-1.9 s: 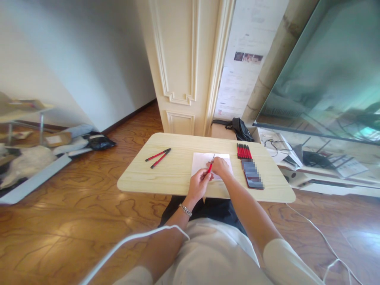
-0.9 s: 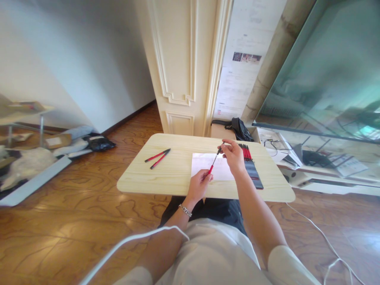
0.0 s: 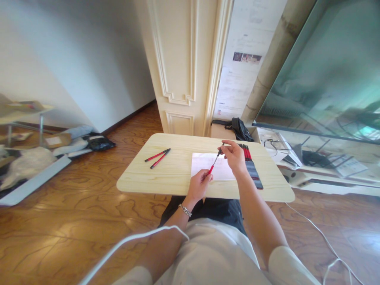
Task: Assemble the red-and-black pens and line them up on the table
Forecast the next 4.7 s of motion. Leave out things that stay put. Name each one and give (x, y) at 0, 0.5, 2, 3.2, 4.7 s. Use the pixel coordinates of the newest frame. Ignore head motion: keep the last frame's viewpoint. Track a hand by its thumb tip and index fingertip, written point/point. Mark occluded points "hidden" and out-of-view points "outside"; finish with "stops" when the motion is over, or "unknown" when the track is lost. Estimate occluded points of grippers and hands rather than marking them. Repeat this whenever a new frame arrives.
black pen grip section: (220, 150) (218, 154) (215, 162) (214, 164) (213, 165)
right hand: (223, 147)/(222, 142) (220, 150)/(219, 146) (220, 156)/(214, 156) (216, 159)/(215, 159) (215, 159)/(212, 161)

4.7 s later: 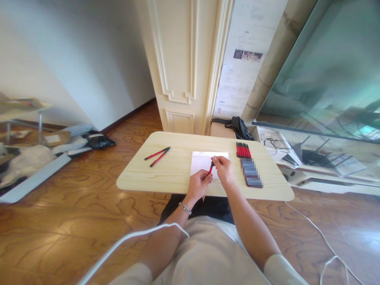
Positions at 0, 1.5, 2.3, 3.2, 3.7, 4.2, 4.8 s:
red-and-black pen: (211, 169) (231, 165) (232, 168) (225, 165) (219, 170) (218, 170) (225, 167)
left hand: (212, 175)/(212, 177) (205, 171)/(206, 171) (197, 173)/(198, 165) (202, 175)/(202, 171) stops
right hand: (214, 158)/(212, 160) (233, 158)/(231, 156) (245, 156)/(238, 164) (232, 155)/(221, 162) (212, 170)/(211, 171) (212, 170)/(211, 172) (219, 163)/(217, 168)

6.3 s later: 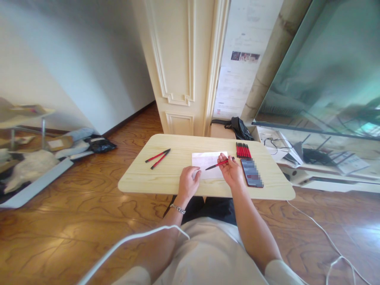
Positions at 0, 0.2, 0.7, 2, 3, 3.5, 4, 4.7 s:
red-and-black pen: (220, 164) (217, 162) (210, 168) (254, 153) (251, 151) stops
red-and-black pen: (156, 156) (156, 156) (156, 156) (156, 156) (156, 156) (167, 157) (178, 159) (214, 171)
left hand: (200, 172)/(200, 170) (206, 172)/(205, 167) (208, 164)/(208, 166) (205, 171)/(204, 169) (183, 167)/(183, 165) unknown
right hand: (229, 156)/(230, 158) (226, 159)/(225, 160) (215, 173)/(214, 173) (253, 154)/(254, 155) (236, 156)/(235, 155) (217, 172)/(215, 172) (218, 169)/(215, 167) (212, 170)/(212, 172)

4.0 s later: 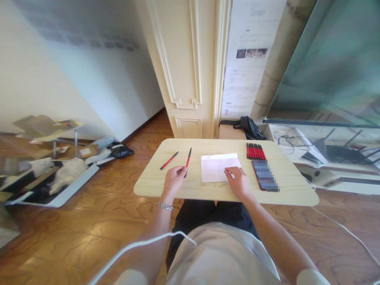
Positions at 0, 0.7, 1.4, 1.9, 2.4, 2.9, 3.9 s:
red-and-black pen: (188, 162) (223, 174) (223, 175) (224, 175) (224, 175) (224, 176) (219, 181)
left hand: (187, 168)/(189, 170) (211, 175)/(212, 175) (208, 177)/(209, 177) (204, 174)/(205, 173) (205, 175)/(205, 174) (204, 174)/(205, 174) (221, 175)/(221, 176)
right hand: (227, 171)/(225, 169) (222, 173)/(222, 174) (222, 173)/(223, 176) (244, 165)/(240, 172) (232, 164)/(231, 168) (216, 167)/(222, 167) (219, 162)/(217, 166)

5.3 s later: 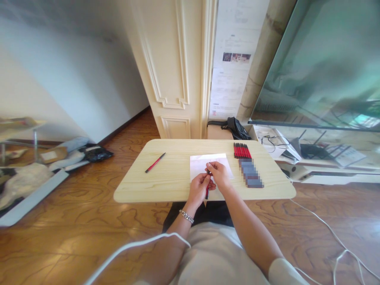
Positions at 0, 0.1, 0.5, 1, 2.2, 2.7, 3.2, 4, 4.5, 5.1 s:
right hand: (208, 164)/(207, 167) (209, 164)/(206, 167) (208, 165)/(209, 166) (207, 165)/(208, 166) (209, 164)/(207, 164) (208, 165)/(208, 165) (211, 160)/(209, 160) (206, 168)/(207, 170) (207, 164)/(207, 166) (213, 169)/(213, 172)

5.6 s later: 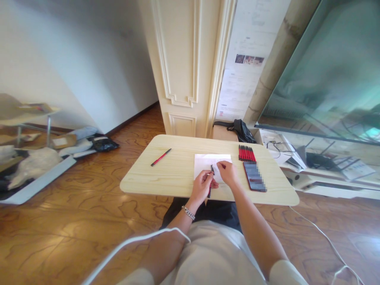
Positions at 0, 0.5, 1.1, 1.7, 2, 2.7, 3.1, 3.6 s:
thin pen ink refill: (214, 170) (218, 161) (217, 168) stops
right hand: (218, 163)/(216, 166) (220, 157)/(218, 159) (217, 168)/(219, 169) (216, 172)/(211, 175) (216, 174)/(214, 182) (218, 172)/(216, 170) (220, 167)/(219, 169) (221, 170)/(220, 171)

